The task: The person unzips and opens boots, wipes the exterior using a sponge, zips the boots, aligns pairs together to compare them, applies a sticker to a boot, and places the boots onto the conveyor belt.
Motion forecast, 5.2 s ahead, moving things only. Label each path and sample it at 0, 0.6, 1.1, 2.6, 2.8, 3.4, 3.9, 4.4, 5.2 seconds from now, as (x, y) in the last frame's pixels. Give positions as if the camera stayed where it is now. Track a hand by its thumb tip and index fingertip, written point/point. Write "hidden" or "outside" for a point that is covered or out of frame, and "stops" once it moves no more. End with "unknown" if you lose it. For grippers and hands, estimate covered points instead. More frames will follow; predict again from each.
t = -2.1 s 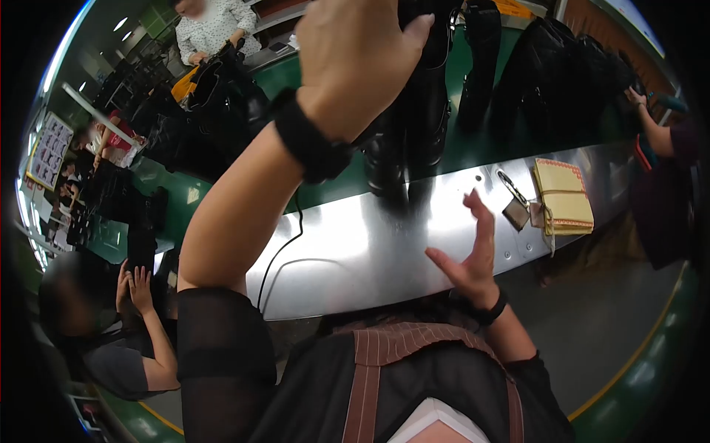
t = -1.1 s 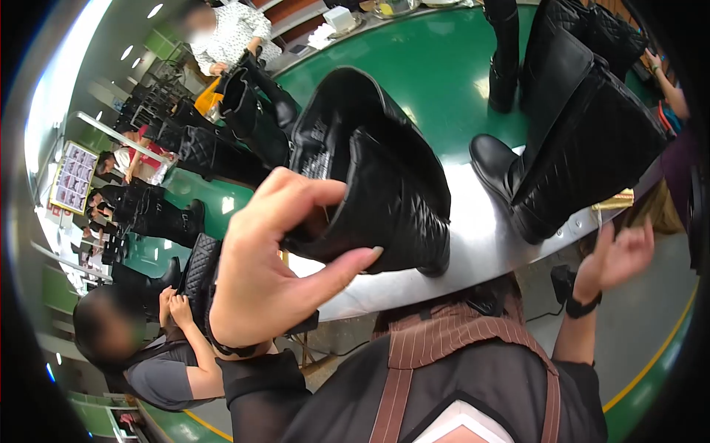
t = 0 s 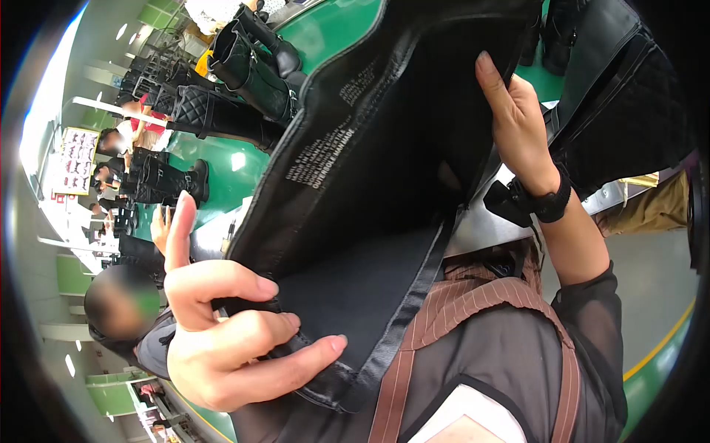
black quilted tall boot: (366, 188) (343, 197) (366, 119) (348, 154) (333, 154) (329, 151) (322, 151) (291, 158) (291, 158)
black quilted tall boot: (616, 111) (616, 111) (616, 111) (616, 111) (616, 111) (616, 111) (616, 111) (628, 121) (596, 96)
left hand: (302, 370)/(330, 350) (299, 355)/(323, 320) (306, 278)/(305, 236) (425, 236)/(412, 217) (422, 232)/(408, 212) (421, 235)/(411, 213) (385, 233)/(363, 217) (563, 127)/(533, 71) (529, 72)/(527, 56)
right hand: (478, 57)/(475, 96) (438, 49)/(442, 87) (447, 49)/(467, 89) (440, 211)/(446, 224) (436, 207)/(442, 225) (406, 228)/(422, 279) unknown

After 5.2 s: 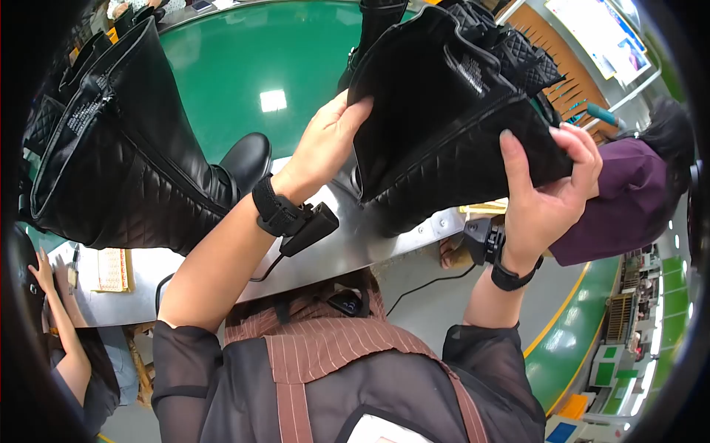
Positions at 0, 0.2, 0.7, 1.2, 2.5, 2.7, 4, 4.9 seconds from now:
black quilted tall boot: (444, 127) (450, 127) (451, 130) (456, 129) (448, 138) (454, 138) (437, 143) (455, 140)
left hand: (376, 102)/(380, 89) (396, 37)/(387, 36) (428, 69)/(418, 46) (424, 38)/(416, 31) (363, 209)/(358, 230) (392, 181)/(385, 214) (449, 112)/(443, 56) (492, 80)/(491, 128)
right hand: (499, 140)/(557, 132) (491, 166)/(547, 167) (520, 144)/(559, 155) (519, 142)/(561, 154) (382, 232)/(398, 201) (385, 227)/(397, 207) (373, 233)/(388, 200) (370, 236)/(383, 205)

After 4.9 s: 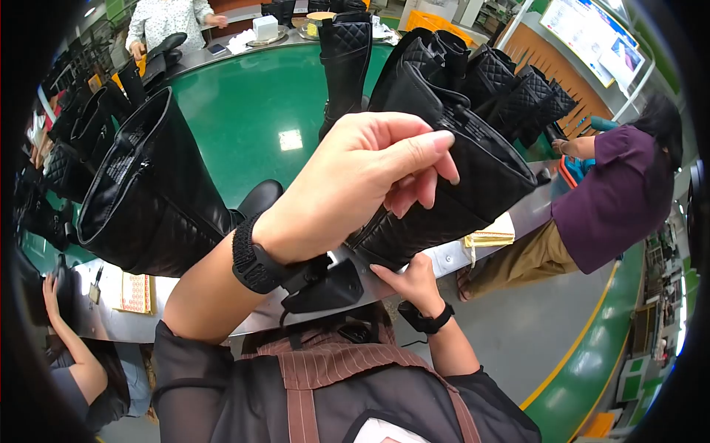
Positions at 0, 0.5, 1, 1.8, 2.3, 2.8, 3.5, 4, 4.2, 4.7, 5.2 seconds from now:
black quilted tall boot: (155, 199) (155, 199) (155, 199) (212, 236) (207, 234) (174, 246) (229, 138) (390, 219) (384, 251) (234, 122) (220, 133)
black quilted tall boot: (455, 177) (423, 171) (426, 169) (369, 218) (362, 219) (400, 213) (221, 250) (342, 122) (323, 150) (354, 121) (328, 121)
left hand: (441, 134)/(448, 174) (263, 329)/(265, 322) (217, 307)/(190, 271) (239, 259)/(259, 244) (244, 265)/(268, 248) (265, 270)/(268, 247) (273, 267)/(273, 241) (253, 257)/(229, 206) (240, 228)/(275, 216) (199, 241)/(238, 221) (200, 238)/(234, 218)
right hand: (376, 272)/(388, 243) (380, 270)/(387, 239) (375, 269)/(377, 232) (354, 253)/(331, 242) (355, 259)/(327, 248) (335, 270)/(334, 241) (334, 207)/(355, 165) (359, 199)/(329, 194) (362, 204)/(331, 200) (367, 229)/(334, 216) (366, 226)/(346, 216)

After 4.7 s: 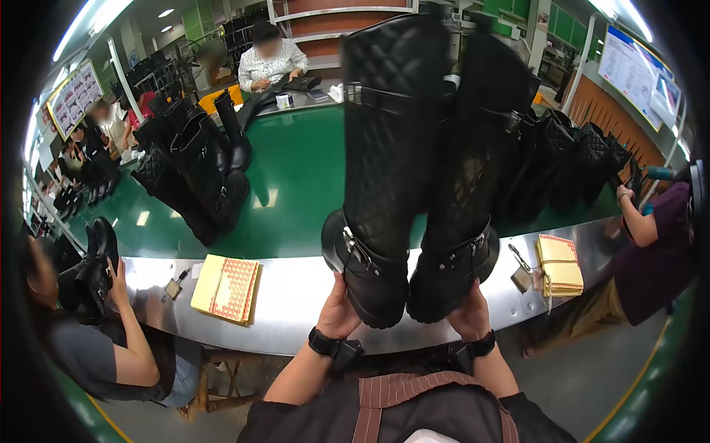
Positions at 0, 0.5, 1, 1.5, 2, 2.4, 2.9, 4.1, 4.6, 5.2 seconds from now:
black quilted tall boot: (383, 177) (364, 183) (367, 199) (392, 195) (465, 268) (480, 300) (477, 272) (478, 202) (470, 203) (438, 226)
black quilted tall boot: (472, 188) (449, 186) (451, 200) (471, 195) (533, 315) (502, 343) (505, 306) (411, 210) (392, 210) (360, 224)
left hand: (334, 270)/(370, 259) (334, 268)/(361, 256) (336, 266)/(363, 253) (343, 267)/(378, 257) (359, 272)/(380, 273) (373, 271)/(396, 283) (366, 285)/(369, 245) (395, 298)/(406, 282) (386, 297)/(402, 265) (387, 301)/(399, 271)
right hand: (475, 277)/(448, 264) (474, 274)/(455, 265) (475, 270)/(455, 263) (463, 289)/(441, 276) (466, 271)/(460, 261) (459, 287)/(454, 285) (478, 282)/(474, 259) (434, 298)/(441, 269) (412, 316)/(432, 273) (406, 316)/(432, 270)

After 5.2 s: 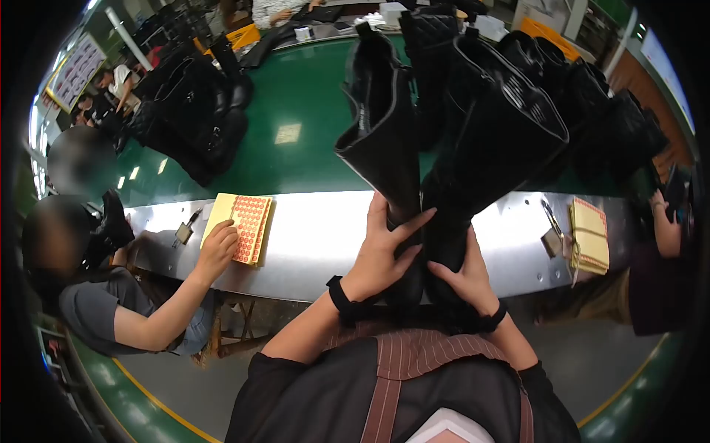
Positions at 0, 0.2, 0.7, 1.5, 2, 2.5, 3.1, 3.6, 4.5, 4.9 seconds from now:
black quilted tall boot: (477, 166) (472, 181) (448, 226) (455, 185) (452, 152) (463, 172) (464, 163) (469, 160) (477, 179) (445, 229)
black quilted tall boot: (388, 155) (384, 181) (399, 225) (398, 185) (396, 149) (378, 171) (409, 137) (415, 135) (428, 107) (510, 193)
left hand: (413, 247)/(431, 213) (394, 256)/(398, 226) (381, 275)/(372, 249) (355, 240)/(369, 221) (369, 255)/(368, 232) (393, 280)/(379, 244) (466, 245)/(444, 208) (477, 227)/(449, 186) (460, 186)/(453, 169) (445, 190)/(470, 173)
right hand: (432, 266)/(464, 216) (455, 259)/(478, 224) (475, 275)/(474, 251) (493, 245)/(480, 221) (475, 268)/(480, 233) (450, 306)/(467, 261) (446, 306)/(464, 261) (445, 306)/(464, 260) (481, 285)/(476, 266) (521, 230)/(516, 216)

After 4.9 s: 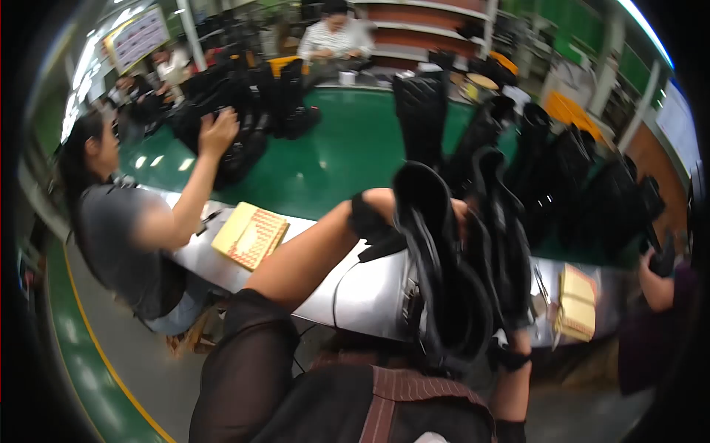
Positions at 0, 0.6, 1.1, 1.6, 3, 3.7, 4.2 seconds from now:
black quilted tall boot: (435, 271) (463, 251) (453, 246) (516, 247) (409, 182) (419, 154) (432, 184)
black quilted tall boot: (499, 249) (540, 265) (526, 230) (534, 370) (498, 204) (514, 188) (502, 197)
left hand: (437, 231)/(462, 222) (430, 230)/(438, 214) (399, 281)/(400, 275) (395, 250)/(422, 257) (356, 246)/(386, 239) (364, 252)/(379, 235) (365, 266)/(382, 251)
right hand: (507, 285)/(504, 273) (487, 294)/(489, 278) (469, 306)/(465, 296) (486, 312)/(471, 294) (517, 287)/(493, 268) (520, 294)/(497, 272) (480, 306)/(470, 281)

